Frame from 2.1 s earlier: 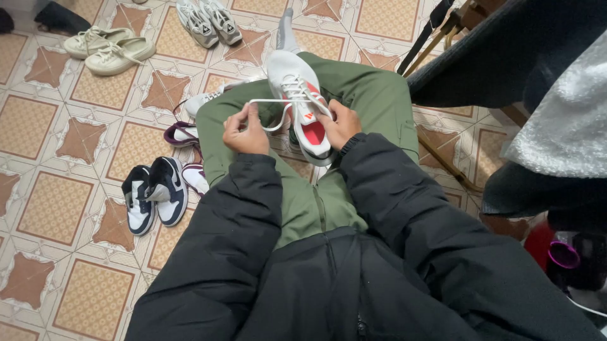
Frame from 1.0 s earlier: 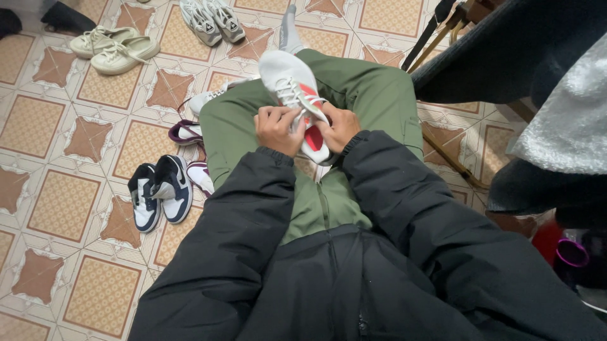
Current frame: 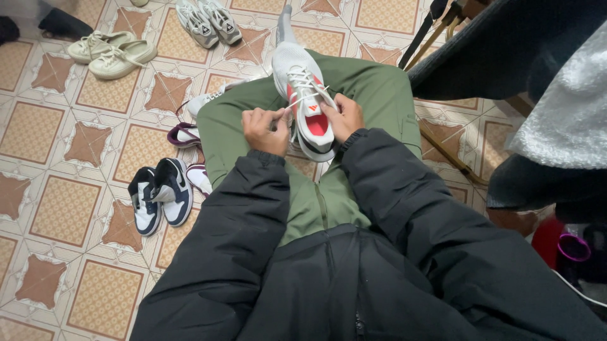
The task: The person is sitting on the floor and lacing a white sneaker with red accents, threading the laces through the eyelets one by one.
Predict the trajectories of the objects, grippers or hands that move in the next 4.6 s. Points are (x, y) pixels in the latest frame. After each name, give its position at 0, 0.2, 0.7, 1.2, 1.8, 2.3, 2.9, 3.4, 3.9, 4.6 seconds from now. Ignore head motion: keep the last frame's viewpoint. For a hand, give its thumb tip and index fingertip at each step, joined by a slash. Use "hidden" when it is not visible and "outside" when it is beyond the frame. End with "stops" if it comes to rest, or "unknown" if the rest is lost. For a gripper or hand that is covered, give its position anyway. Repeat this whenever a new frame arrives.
white sneaker with red accents: (303, 97) (306, 96) (300, 98) (322, 82) (288, 98) (280, 111) (280, 114) (284, 112) stops
white shoelace: (299, 92) (306, 91) (299, 91) (299, 104) (285, 94) (276, 107) (275, 108) (272, 105) (280, 106) (272, 107)
left hand: (289, 109)/(283, 114) (299, 113)/(294, 121) (298, 112)/(289, 122) (243, 105)/(236, 108) (289, 112)/(284, 107) (282, 120)/(280, 118) (279, 119)/(277, 120) (259, 111)/(252, 114) (283, 116)/(276, 124) (240, 107)/(251, 117)
right hand: (323, 107)/(335, 116) (324, 101)/(333, 114) (322, 98)/(326, 114) (339, 87)/(338, 104) (307, 116)/(318, 121) (306, 127)/(313, 131) (303, 128)/(312, 132) (306, 118)/(320, 126) stops

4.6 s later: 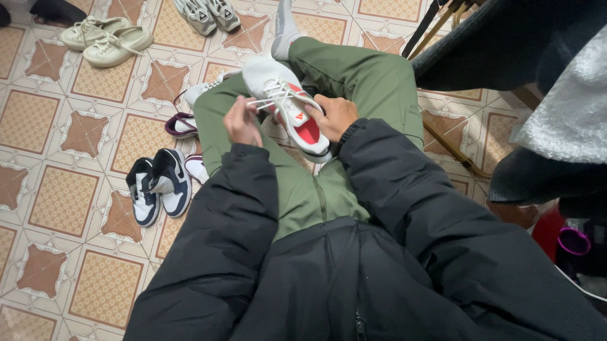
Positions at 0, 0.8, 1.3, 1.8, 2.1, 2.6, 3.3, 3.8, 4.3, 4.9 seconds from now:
white sneaker with red accents: (287, 104) (291, 107) (294, 107) (288, 108) (286, 102) (302, 88) (298, 84) (296, 82) (299, 75) (300, 78)
white shoelace: (271, 97) (275, 99) (283, 100) (272, 99) (270, 93) (272, 91) (260, 84) (246, 87) (233, 82) (229, 97)
left hand: (238, 97)/(250, 107) (243, 95)/(251, 101) (271, 111)/(270, 119) (242, 97)/(249, 105) (235, 97)/(244, 105) (219, 95)/(234, 108) (171, 110)/(171, 120) (125, 112)/(116, 133) (71, 127)/(92, 122) (75, 136)/(84, 158)
right hand: (309, 105)/(322, 114) (309, 109)/(321, 115) (311, 105)/(321, 115) (308, 110)/(320, 116) (309, 102)/(322, 114) (326, 89)/(334, 105) (324, 90)/(327, 94) (324, 89)/(326, 92) (327, 84)/(331, 92) (329, 86)/(330, 93)

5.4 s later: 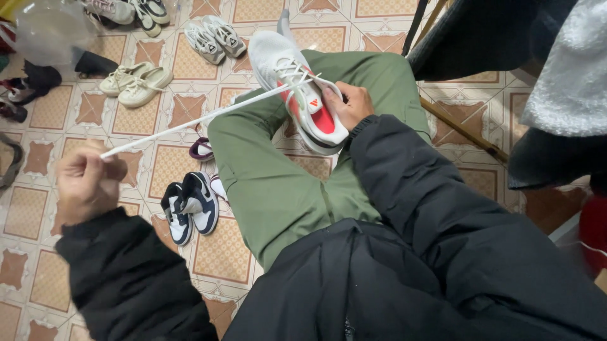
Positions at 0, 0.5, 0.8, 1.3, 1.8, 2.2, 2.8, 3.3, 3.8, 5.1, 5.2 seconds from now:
white sneaker with red accents: (299, 90) (298, 90) (296, 95) (307, 92) (307, 80) (300, 91) (299, 96) (296, 99) (291, 104) (289, 102) (285, 101)
white shoelace: (223, 112) (231, 110) (242, 115) (256, 115) (290, 102) (294, 87) (294, 83) (290, 87) (284, 95) (286, 102) (283, 101)
left hand: (100, 155)/(105, 164) (119, 150)/(126, 151) (143, 155)/(148, 155) (150, 176)/(158, 180) (265, 165)/(267, 165) (290, 107)/(269, 98) (301, 99)/(295, 101) (298, 103)/(292, 107) (291, 109)/(284, 112) (296, 115)/(296, 120) (296, 113)/(295, 120)
right hand: (329, 93)/(332, 99) (328, 92)/(331, 98) (322, 93)/(334, 107) (332, 87)/(342, 103) (331, 85)/(346, 104) (323, 95)/(341, 110) (321, 101)/(338, 112) (319, 103)/(337, 114) (318, 104)/(333, 114) (301, 112)/(306, 105) (302, 111)/(304, 103)

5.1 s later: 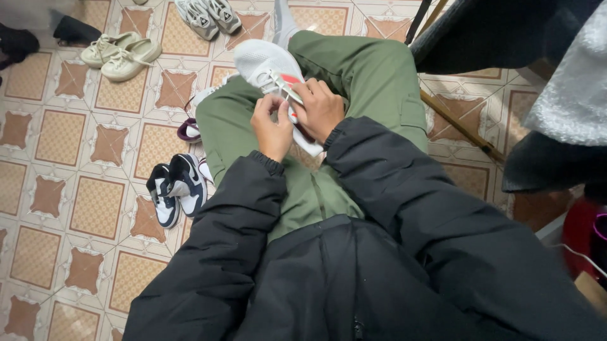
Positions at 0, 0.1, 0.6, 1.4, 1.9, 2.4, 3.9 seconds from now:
white sneaker with red accents: (278, 87) (274, 86) (297, 74) (299, 93) (312, 97) stops
white shoelace: (275, 87) (271, 86) (292, 73) (296, 86) (309, 85) stops
left hand: (285, 102)/(285, 107) (285, 100)/(284, 107) (255, 111)/(253, 112) (308, 121)/(294, 114) (313, 127)/(301, 118) (300, 127)/(296, 121) (309, 130)/(301, 124)
right hand: (291, 100)/(295, 91) (292, 98)/(294, 90) (323, 76)/(321, 77) (314, 99)/(315, 86) (314, 105)/(314, 99) (331, 83)/(329, 81) (310, 107)/(313, 106)

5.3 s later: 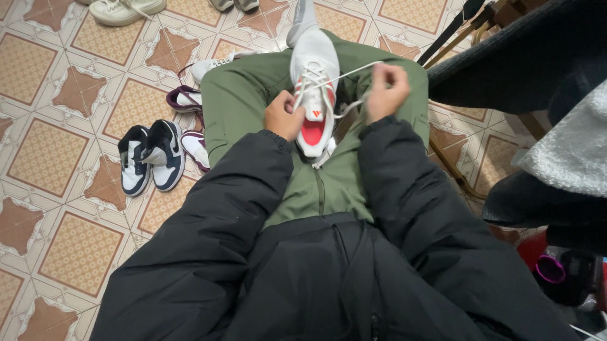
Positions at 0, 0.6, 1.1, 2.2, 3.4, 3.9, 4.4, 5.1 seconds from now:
white sneaker with red accents: (314, 91) (288, 91) (306, 91) (298, 99) stops
white shoelace: (337, 79) (334, 82) (327, 79) (308, 90) (304, 89) stops
left hand: (299, 112)/(293, 110) (273, 94)/(270, 99) (297, 102)/(290, 108) (295, 100)/(295, 94) (277, 86)/(279, 95) (289, 97)/(272, 87) (293, 98)/(289, 105) (284, 88)/(281, 96)
right hand: (375, 65)/(378, 69) (417, 61)/(418, 63) (314, 114)/(333, 103) (309, 117)/(324, 117) (319, 108)/(332, 110) stops

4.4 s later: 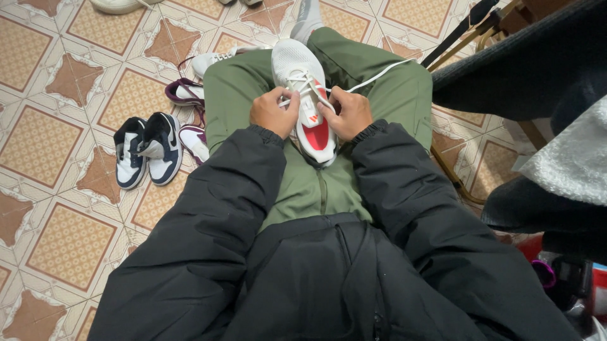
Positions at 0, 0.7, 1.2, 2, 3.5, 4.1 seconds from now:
left hand: (295, 95)/(290, 102) (286, 84)/(283, 92) (259, 79)/(255, 84) (294, 98)/(293, 95) (298, 101)/(295, 91) (297, 97)/(295, 97)

